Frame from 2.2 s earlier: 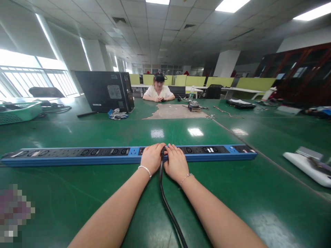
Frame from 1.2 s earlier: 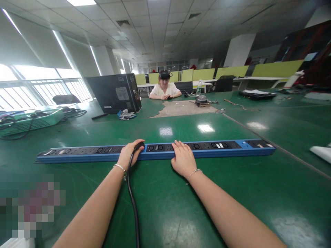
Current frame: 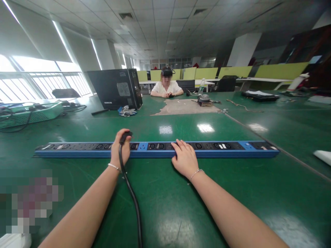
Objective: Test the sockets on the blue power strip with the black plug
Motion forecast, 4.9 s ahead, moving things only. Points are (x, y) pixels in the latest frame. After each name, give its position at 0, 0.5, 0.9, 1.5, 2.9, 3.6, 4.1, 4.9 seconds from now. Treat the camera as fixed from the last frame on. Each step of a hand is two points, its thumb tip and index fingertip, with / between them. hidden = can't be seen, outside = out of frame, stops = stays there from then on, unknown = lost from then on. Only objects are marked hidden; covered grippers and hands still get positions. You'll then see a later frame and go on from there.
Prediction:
black plug with cable: (126, 136) (111, 143) (114, 145) (115, 146) (139, 143) (141, 146) (141, 146) (160, 142)
left hand: (130, 138)/(130, 133) (114, 144)/(115, 139) (116, 147)/(118, 142) (117, 148)/(118, 143) (143, 145)/(143, 139) (145, 148)/(146, 142) (145, 148)/(147, 141) (162, 144)/(164, 137)

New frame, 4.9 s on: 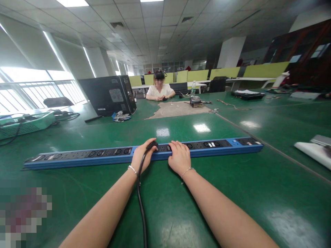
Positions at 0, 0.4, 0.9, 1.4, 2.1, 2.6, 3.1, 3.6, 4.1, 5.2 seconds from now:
black plug with cable: (153, 145) (160, 144) (162, 148) (161, 150) (162, 150) (167, 136) (201, 142) (200, 145) (201, 144) (231, 139)
left hand: (154, 147)/(156, 140) (163, 145)/(163, 140) (165, 148)/(166, 143) (161, 152)/(163, 142) (159, 152)/(159, 146) (164, 154)/(159, 144) (168, 157)/(159, 144) stops
right hand: (172, 155)/(169, 144) (172, 155)/(169, 144) (172, 154)/(169, 145) (164, 158)/(157, 145) (162, 150)/(157, 144) (166, 139)/(164, 133) (202, 140)/(200, 137) (198, 145)/(196, 139) (198, 145)/(199, 139) (230, 138)/(228, 136)

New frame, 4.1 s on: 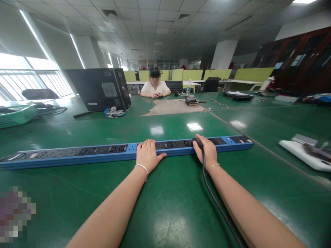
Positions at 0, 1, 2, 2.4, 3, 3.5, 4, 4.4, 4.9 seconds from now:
black plug with cable: (197, 141) (225, 136) (223, 139) (237, 136) (231, 139) (237, 135) (224, 138) stops
right hand: (194, 142)/(195, 136) (224, 135)/(222, 134) (225, 138)/(223, 134) (238, 137)/(236, 134) (229, 140)/(231, 136) (240, 136)/(240, 132) (224, 138)/(224, 133) (222, 139)/(220, 135) (221, 141)/(220, 135)

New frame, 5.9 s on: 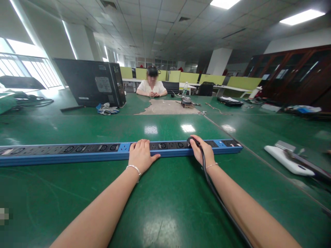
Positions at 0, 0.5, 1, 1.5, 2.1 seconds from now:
black plug with cable: (191, 141) (189, 143) (190, 143) (189, 144) (183, 141)
right hand: (192, 141)/(191, 137) (189, 144)/(188, 139) (189, 145)/(188, 139) (188, 145)/(187, 139) (185, 141)/(183, 136)

